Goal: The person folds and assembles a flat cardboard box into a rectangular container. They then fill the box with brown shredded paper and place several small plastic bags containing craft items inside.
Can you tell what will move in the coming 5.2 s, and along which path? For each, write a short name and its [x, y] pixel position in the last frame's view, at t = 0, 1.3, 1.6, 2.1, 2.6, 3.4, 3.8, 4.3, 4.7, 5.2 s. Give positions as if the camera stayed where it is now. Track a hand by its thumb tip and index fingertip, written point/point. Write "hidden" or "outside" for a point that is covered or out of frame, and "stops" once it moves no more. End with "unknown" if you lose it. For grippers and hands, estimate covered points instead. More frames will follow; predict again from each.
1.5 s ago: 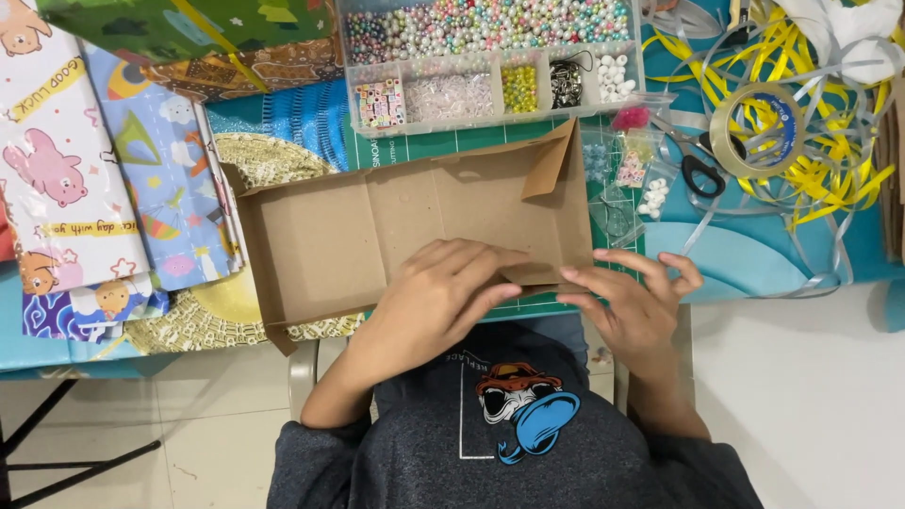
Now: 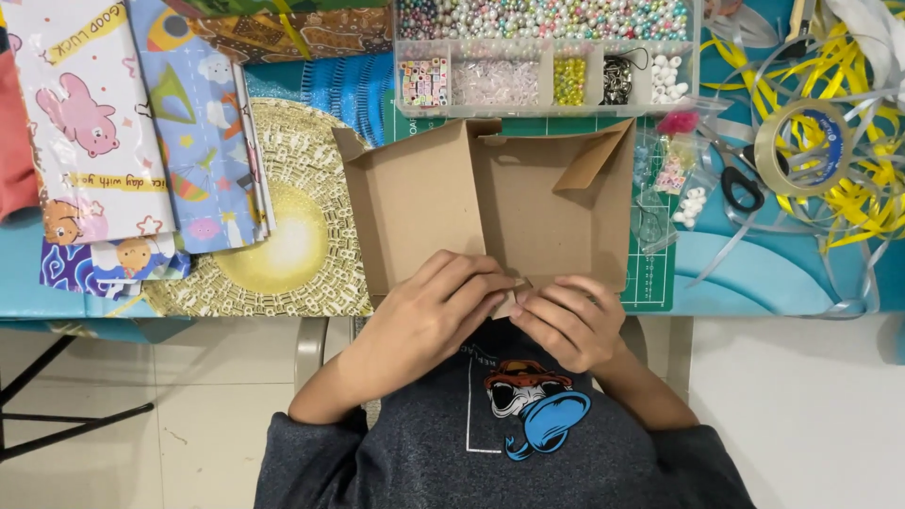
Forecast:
left hand: [508, 292]/[511, 285] [503, 315]/[512, 278] [504, 317]/[508, 278] [514, 307]/[523, 281] [500, 295]/[510, 273] [373, 306]/[367, 302] [367, 316]/[363, 314] [393, 321]/[387, 315] [383, 324]/[386, 315] [407, 346]/[395, 307]
right hand: [533, 308]/[513, 308] [511, 287]/[517, 308] [516, 289]/[523, 311] [522, 289]/[523, 297] [513, 279]/[520, 275] [396, 293]/[387, 288] [418, 322]/[403, 329] [417, 330]/[408, 342] [418, 332]/[417, 345] [414, 327]/[425, 342]

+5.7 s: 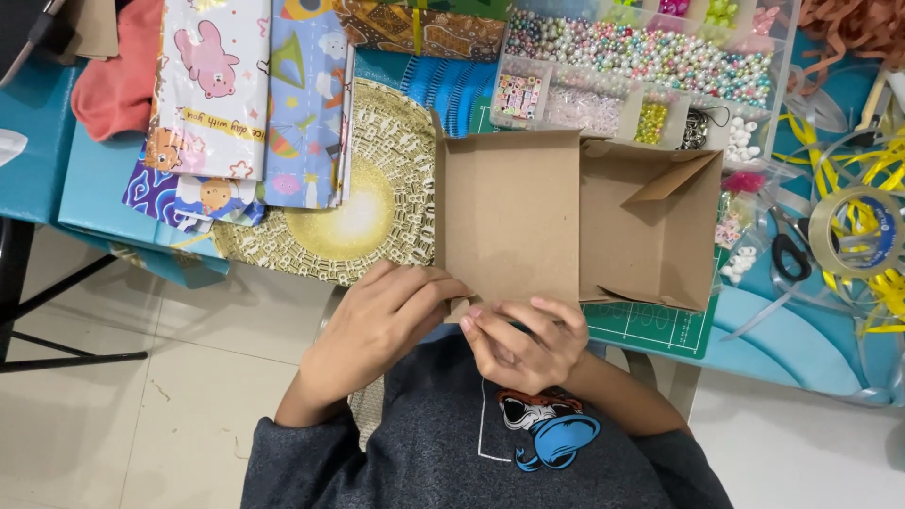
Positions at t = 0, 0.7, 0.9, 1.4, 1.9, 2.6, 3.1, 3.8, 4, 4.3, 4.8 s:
brown cardboard box: [577, 223] [579, 225] [580, 225] [597, 207] [611, 230] [642, 231] [625, 210] [624, 218] [625, 219] [620, 217] [612, 220]
left hand: [451, 297]/[466, 291] [460, 313]/[468, 298] [466, 323]/[464, 295] [509, 248]/[541, 238] [509, 202]/[561, 174] [565, 333]/[593, 316] [541, 296]/[576, 289] [512, 307]/[524, 318] [511, 317]/[519, 329] [513, 319]/[517, 331] [558, 303]/[573, 305]
right hand: [469, 313]/[468, 329] [528, 319]/[540, 316] [717, 238]/[722, 219] [662, 217]/[675, 191] [674, 258]/[790, 169] [791, 242]/[884, 236] [627, 317]/[667, 283] [634, 290]/[646, 291] [643, 285]/[650, 289] [631, 286]/[642, 291] [586, 303]/[594, 297]

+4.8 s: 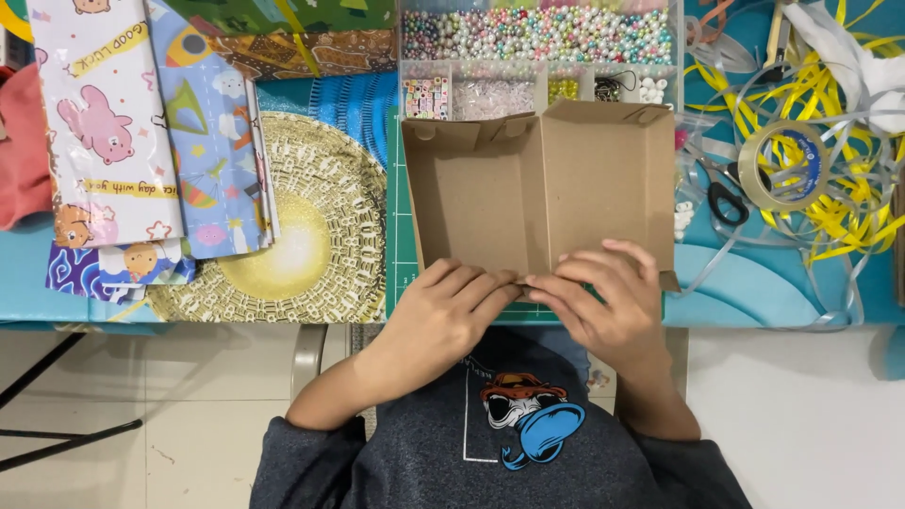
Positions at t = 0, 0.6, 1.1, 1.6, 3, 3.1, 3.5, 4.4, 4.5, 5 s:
brown cardboard box: [537, 201] [534, 197] [528, 198] [529, 198] [520, 196] [517, 196] [511, 198] [516, 201] [516, 201] [507, 209]
left hand: [501, 293]/[516, 292] [512, 278]/[512, 283] [506, 279]/[511, 281] [505, 280]/[508, 281] [399, 280]/[413, 267] [403, 278]/[417, 271] [406, 277]/[411, 270] [428, 301]/[428, 284] [424, 293]/[427, 285] [521, 308]/[521, 292]
right hand: [530, 287]/[537, 280] [536, 300]/[522, 296] [529, 298]/[536, 314] [524, 293]/[531, 291] [493, 287]/[499, 275] [465, 299]/[466, 287] [436, 300]/[423, 307] [441, 285]/[433, 296] [439, 295]/[427, 302] [664, 296]/[643, 292]

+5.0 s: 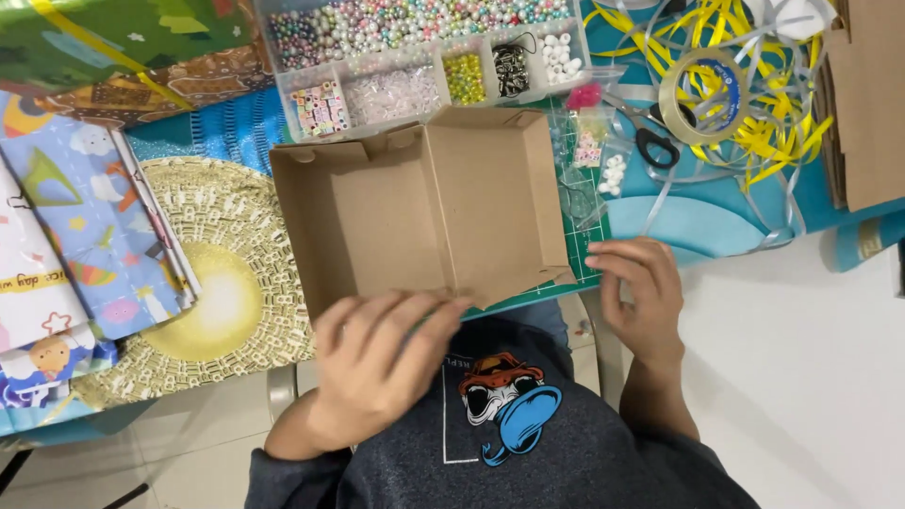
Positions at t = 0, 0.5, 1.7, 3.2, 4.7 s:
brown cardboard box: [424, 215] [426, 212] [420, 205] [416, 209] [431, 164]
left hand: [463, 314]/[458, 299] [537, 296]/[533, 299] [545, 298]/[539, 278] [548, 301]/[551, 280] [376, 311]/[370, 308]
right hand: [611, 259]/[590, 260] [565, 267]/[565, 263] [543, 282]/[553, 275] [555, 284]/[549, 303] [581, 100]/[573, 105]

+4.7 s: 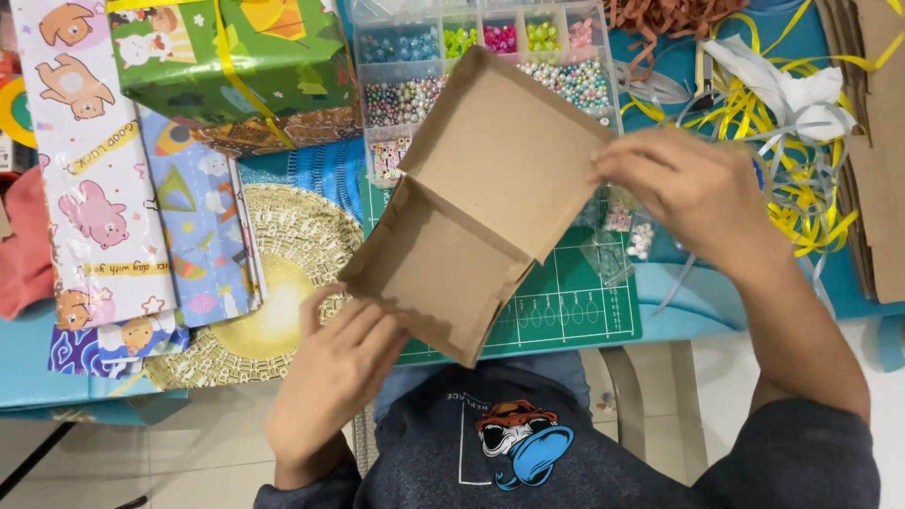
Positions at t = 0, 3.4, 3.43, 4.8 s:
brown cardboard box: [474, 212] [495, 272] [487, 287] [496, 203]
bunch of brown shredded paper: hidden [556, 137] [534, 159] [481, 261]
left hand: [408, 332]/[404, 329] [422, 317]/[437, 307] [422, 319]/[437, 309] [360, 316]/[394, 283]
right hand: [605, 174]/[598, 177] [625, 42]/[632, 5] [625, 42]/[632, 5] [511, 319]/[492, 308]

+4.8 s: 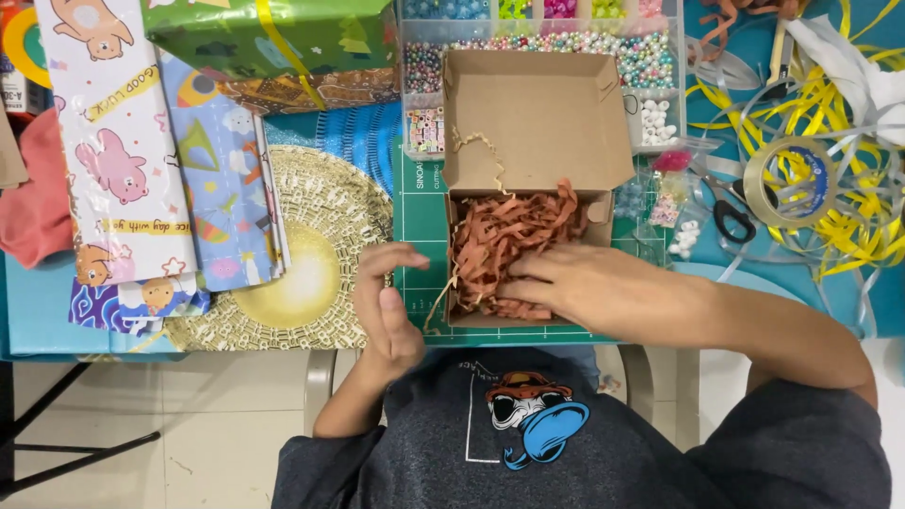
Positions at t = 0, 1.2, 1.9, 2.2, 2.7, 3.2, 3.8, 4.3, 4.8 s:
left hand: [383, 298]/[419, 265] [554, 361]/[517, 272] [560, 378]/[507, 310] [553, 362]/[517, 303] [539, 343]/[509, 280] [495, 329]/[482, 299] [478, 283]/[462, 260] [552, 365]/[493, 297] [558, 364]/[507, 286]
right hand: [536, 311]/[517, 296] [566, 287]/[544, 276] [535, 273]/[490, 245] [509, 212]/[498, 175] [563, 236]/[548, 221] [574, 279]/[549, 259] [511, 314]/[517, 283] [536, 308]/[555, 289] [546, 276]/[520, 260]

